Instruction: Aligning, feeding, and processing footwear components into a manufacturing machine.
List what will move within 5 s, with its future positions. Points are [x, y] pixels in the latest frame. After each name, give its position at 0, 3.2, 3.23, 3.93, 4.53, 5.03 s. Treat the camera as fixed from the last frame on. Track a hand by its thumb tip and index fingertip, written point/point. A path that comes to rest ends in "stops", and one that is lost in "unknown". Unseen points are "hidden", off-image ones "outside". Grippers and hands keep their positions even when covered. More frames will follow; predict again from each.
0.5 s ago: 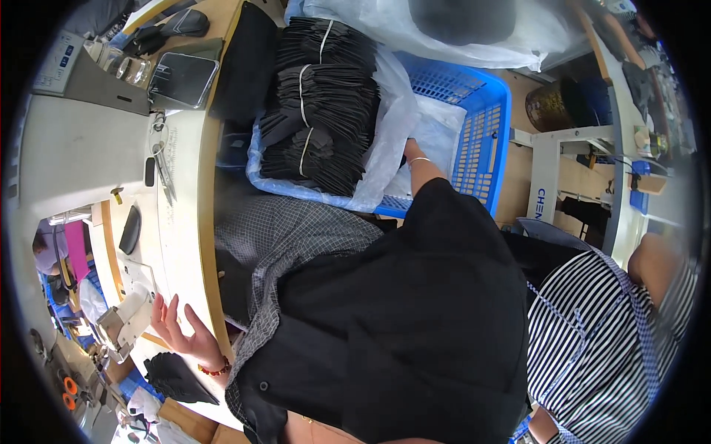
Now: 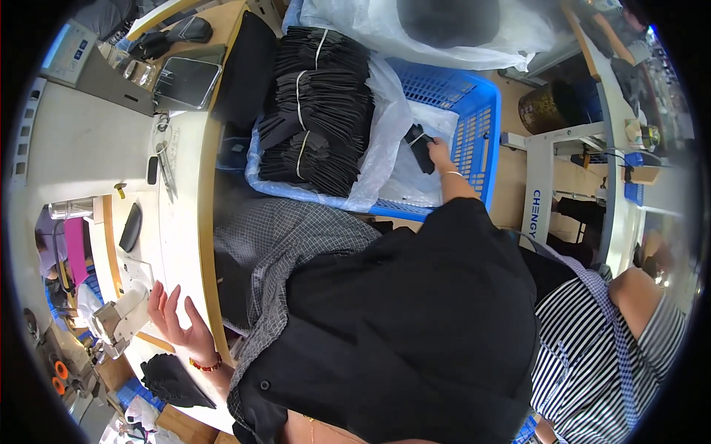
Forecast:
stack of small curved black pieces: [130, 228] [130, 228] [130, 228] [141, 259] [166, 310] [172, 313]
left hand: [182, 298]/[176, 286] outside outside [180, 312]/[175, 303] [171, 322]/[163, 312] [176, 323]/[172, 309]
right hand: [427, 142]/[428, 141] [215, 134]/[203, 125] [194, 162]/[182, 158] [158, 258]/[139, 248] [196, 303]/[168, 300] [192, 311]/[167, 303]

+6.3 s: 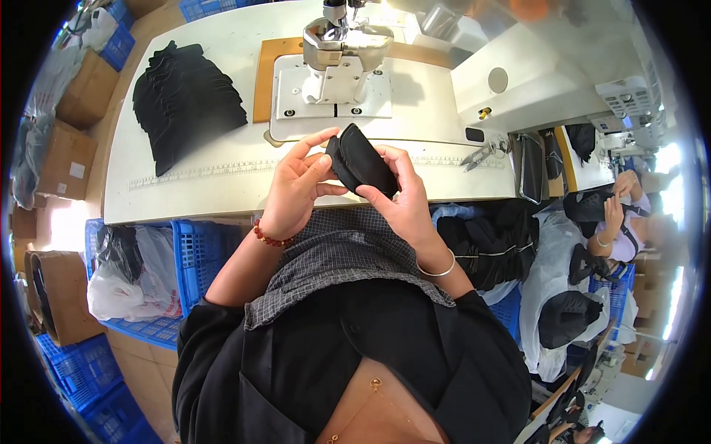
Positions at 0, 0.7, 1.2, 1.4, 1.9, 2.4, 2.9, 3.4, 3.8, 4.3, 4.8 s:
stack of small curved black pieces: [361, 161] [299, 157] [189, 215] [187, 238] [196, 251] [267, 180] [351, 164] [286, 209] [272, 196] [293, 180] [413, 127]
left hand: [327, 157]/[335, 132] [253, 154]/[261, 126] [190, 228]/[188, 223] [193, 246]/[187, 236] [204, 273]/[192, 287] [236, 208]/[233, 179] [295, 154]/[317, 144] [253, 193]/[271, 181] [249, 185]/[267, 174] [263, 180]/[277, 165] [210, 186]/[209, 171]
right hand: [356, 189]/[373, 153] [290, 183]/[304, 143] [203, 235]/[199, 194] [204, 253]/[194, 216] [215, 265]/[199, 230] [278, 214]/[275, 165] [344, 187]/[343, 147] [290, 235]/[300, 181] [288, 213]/[288, 176] [298, 206]/[303, 160] [416, 150]/[428, 121]

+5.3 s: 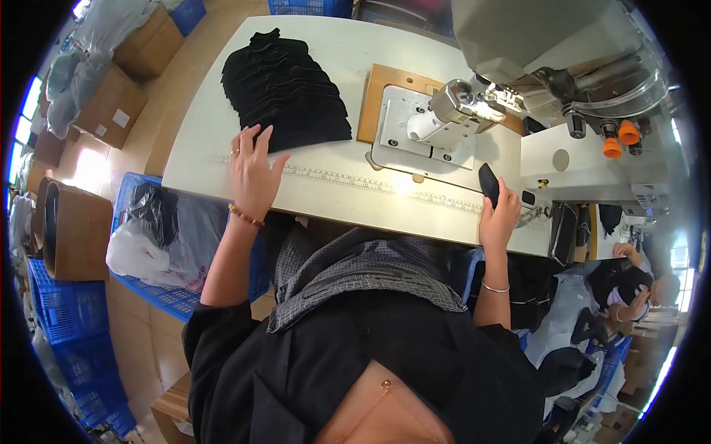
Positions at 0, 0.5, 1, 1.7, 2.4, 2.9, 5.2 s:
left hand: [277, 155]/[268, 129] [277, 151]/[269, 125] [277, 148]/[266, 125] [268, 146]/[256, 122] [235, 274]/[223, 264] [242, 276]/[235, 273] [283, 427]/[289, 426]
right hand: [488, 200]/[501, 179] [488, 198]/[503, 182] [489, 197]/[503, 183] [480, 199]/[505, 185] [405, 228]/[399, 198] [419, 224]/[401, 200] [222, 152]/[216, 144]

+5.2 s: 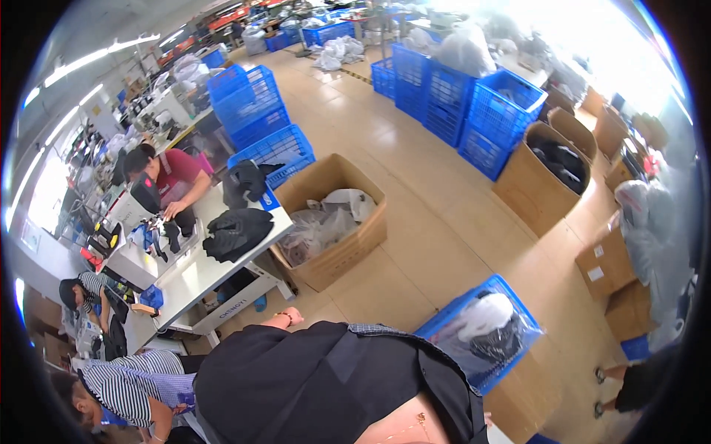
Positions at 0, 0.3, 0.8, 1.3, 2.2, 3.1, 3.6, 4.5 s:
flat black fabric panel: hidden hidden hidden hidden hidden outside outside [427, 435]
left hand: [304, 320]/[301, 319] [289, 305]/[287, 306] [318, 276]/[317, 276] [415, 199]/[415, 203] [430, 260]/[430, 260] [453, 266]/[455, 266] [470, 297]/[471, 298] [406, 436]/[405, 435]
right hand: [487, 414]/[495, 412] [477, 343]/[491, 346] [482, 427]/[478, 430] [461, 318]/[463, 321] [418, 421]/[418, 420] outside outside [398, 443]/outside

